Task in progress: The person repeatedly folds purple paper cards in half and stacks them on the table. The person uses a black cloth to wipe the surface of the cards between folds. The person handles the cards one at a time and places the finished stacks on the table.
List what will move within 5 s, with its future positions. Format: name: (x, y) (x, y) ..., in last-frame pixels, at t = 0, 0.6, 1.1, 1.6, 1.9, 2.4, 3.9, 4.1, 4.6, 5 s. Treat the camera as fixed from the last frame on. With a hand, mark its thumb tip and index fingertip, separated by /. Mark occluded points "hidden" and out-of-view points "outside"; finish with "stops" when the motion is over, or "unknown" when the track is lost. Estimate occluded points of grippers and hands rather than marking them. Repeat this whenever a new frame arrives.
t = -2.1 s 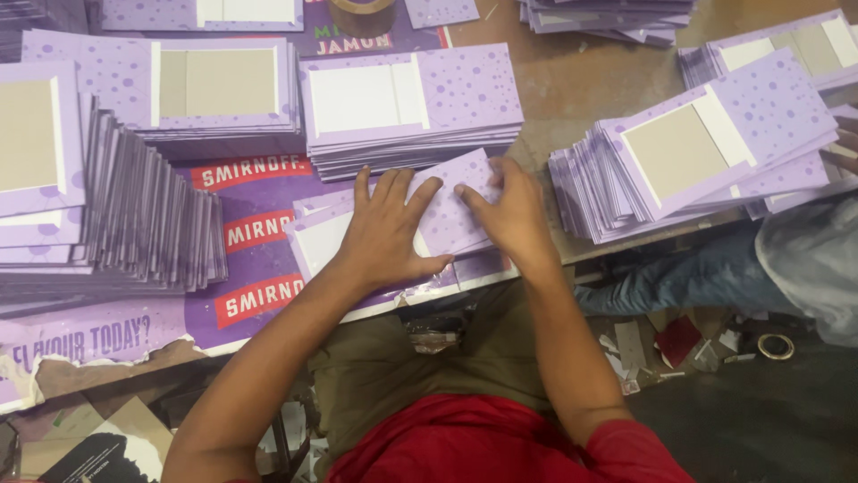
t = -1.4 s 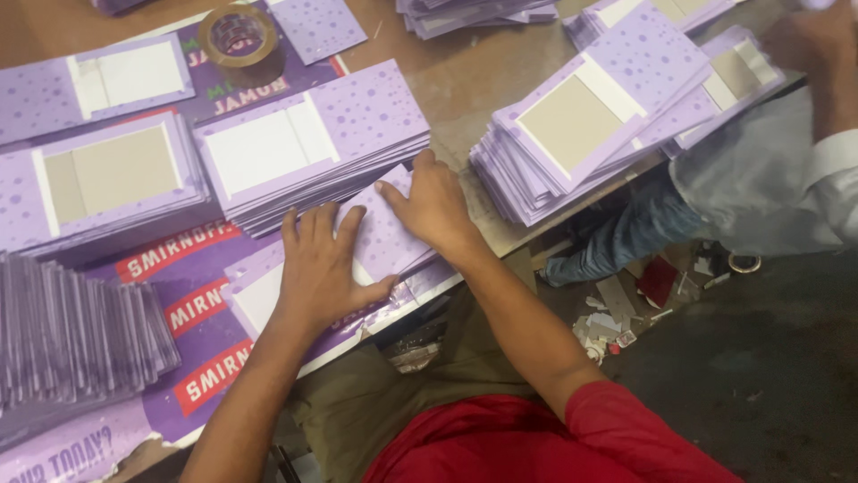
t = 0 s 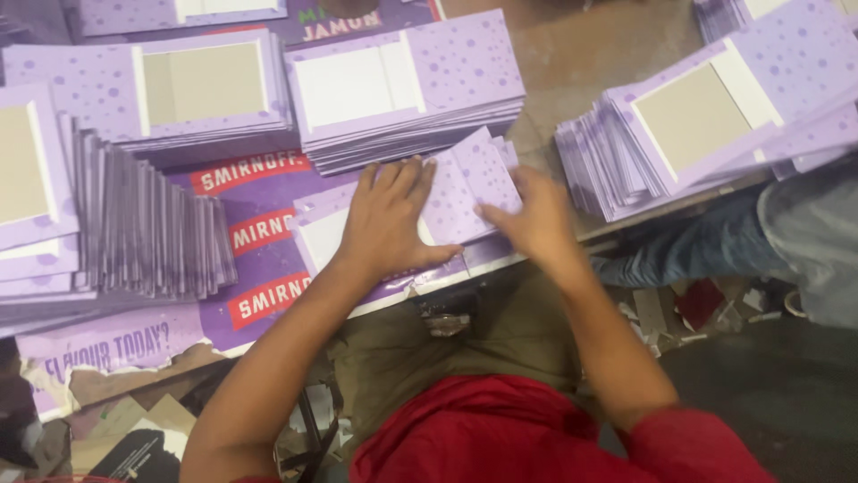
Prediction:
left hand: (457, 251)/(429, 157) (432, 225)/(392, 166) (404, 181)/(393, 172) (399, 168)/(394, 173) (426, 209)/(396, 163) (402, 167)/(392, 159) (440, 256)/(451, 210) stops
right hand: (475, 204)/(495, 169) (466, 214)/(478, 184) (461, 212)/(475, 183) (473, 206)/(508, 178) (471, 204)/(507, 177) (471, 205)/(502, 177) (475, 196)/(498, 176) (459, 157)/(489, 135) (464, 178)/(495, 132) (455, 152)/(491, 109)

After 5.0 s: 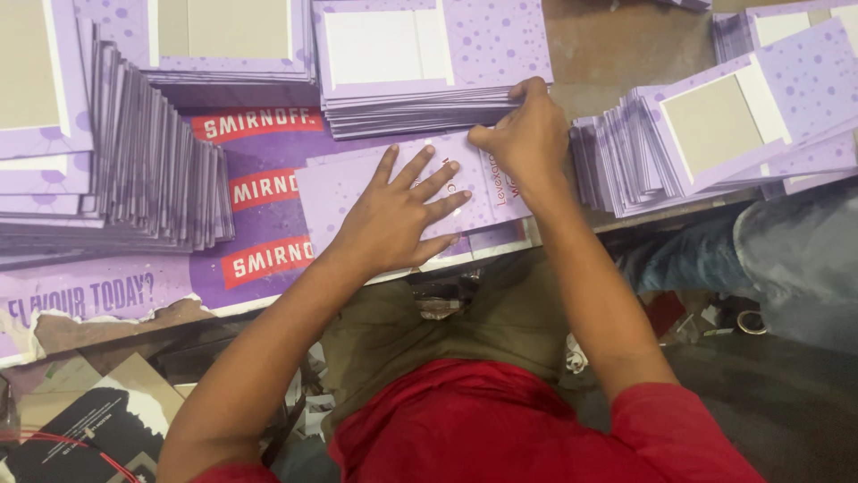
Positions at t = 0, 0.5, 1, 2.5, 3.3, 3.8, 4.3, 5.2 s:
purple dotted paper card with white panel: (413, 193) (416, 190) (416, 187) (430, 206) (414, 200) (423, 216) (450, 116) (441, 63)
purple dotted paper card with white panel: hidden hidden hidden (419, 173) (419, 173) (419, 173) (419, 173) (449, 186)
left hand: (453, 239)/(466, 194) (439, 200)/(436, 151) (424, 180)/(417, 135) (411, 215)/(413, 189) (428, 187)/(415, 147) (433, 279)/(430, 261) (427, 98)/(450, 76) (477, 232)/(468, 149)
right hand: (476, 137)/(516, 99) (500, 205)/(517, 183) (507, 192)/(505, 180) (524, 225)/(572, 162) (543, 181)/(573, 111) (417, 245)/(408, 171) (585, 146)/(616, 105) (502, 184)/(539, 161)

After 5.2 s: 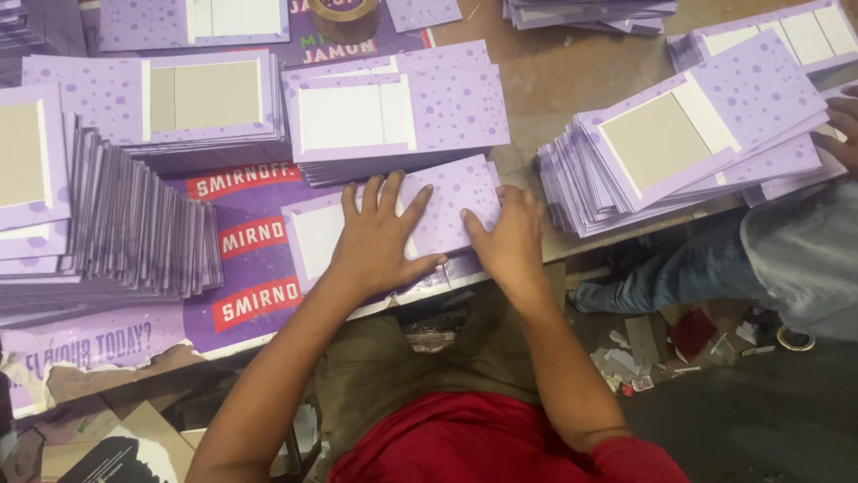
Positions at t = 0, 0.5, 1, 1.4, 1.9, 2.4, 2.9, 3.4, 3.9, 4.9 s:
purple dotted paper card with white panel: (395, 221) (393, 226) (387, 229) (384, 228) (386, 220) (384, 216) (380, 213) (381, 219) (380, 234) (380, 232)
left hand: (442, 261)/(426, 186) (443, 267)/(436, 197) (441, 266)/(435, 201) (438, 267)/(436, 205) (439, 264)/(436, 201) (439, 261)/(437, 200) (438, 262)/(435, 200) (439, 262)/(435, 201) (439, 266)/(434, 204) (436, 267)/(428, 205)
right hand: (466, 215)/(501, 190) (460, 191)/(486, 167) (468, 212)/(490, 194) (456, 179)/(488, 158) (463, 189)/(475, 163) (458, 177)/(474, 169) (463, 187)/(473, 169) (454, 176)/(478, 173) (457, 196)/(482, 167) (467, 240)/(501, 183)

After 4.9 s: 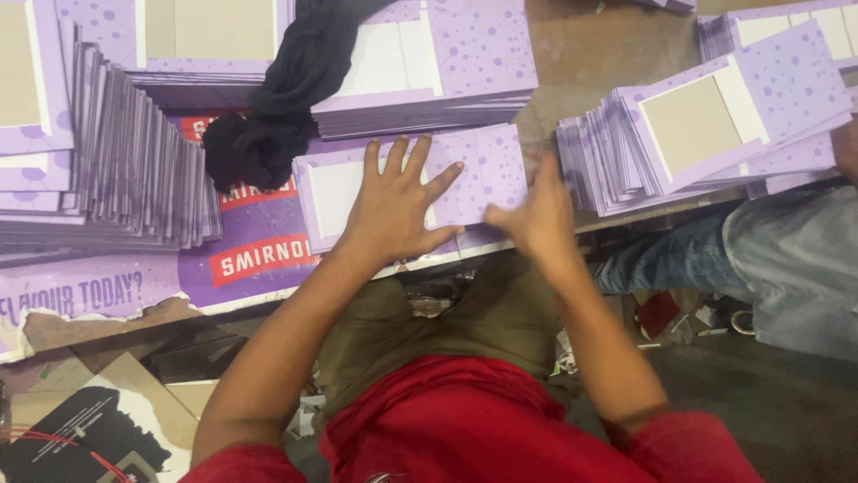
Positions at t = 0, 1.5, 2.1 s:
left hand: (456, 232)/(454, 164) (427, 130)/(423, 130) (431, 166)/(432, 158)
right hand: (486, 206)/(530, 149) (476, 203)/(476, 186) (483, 201)/(487, 181)

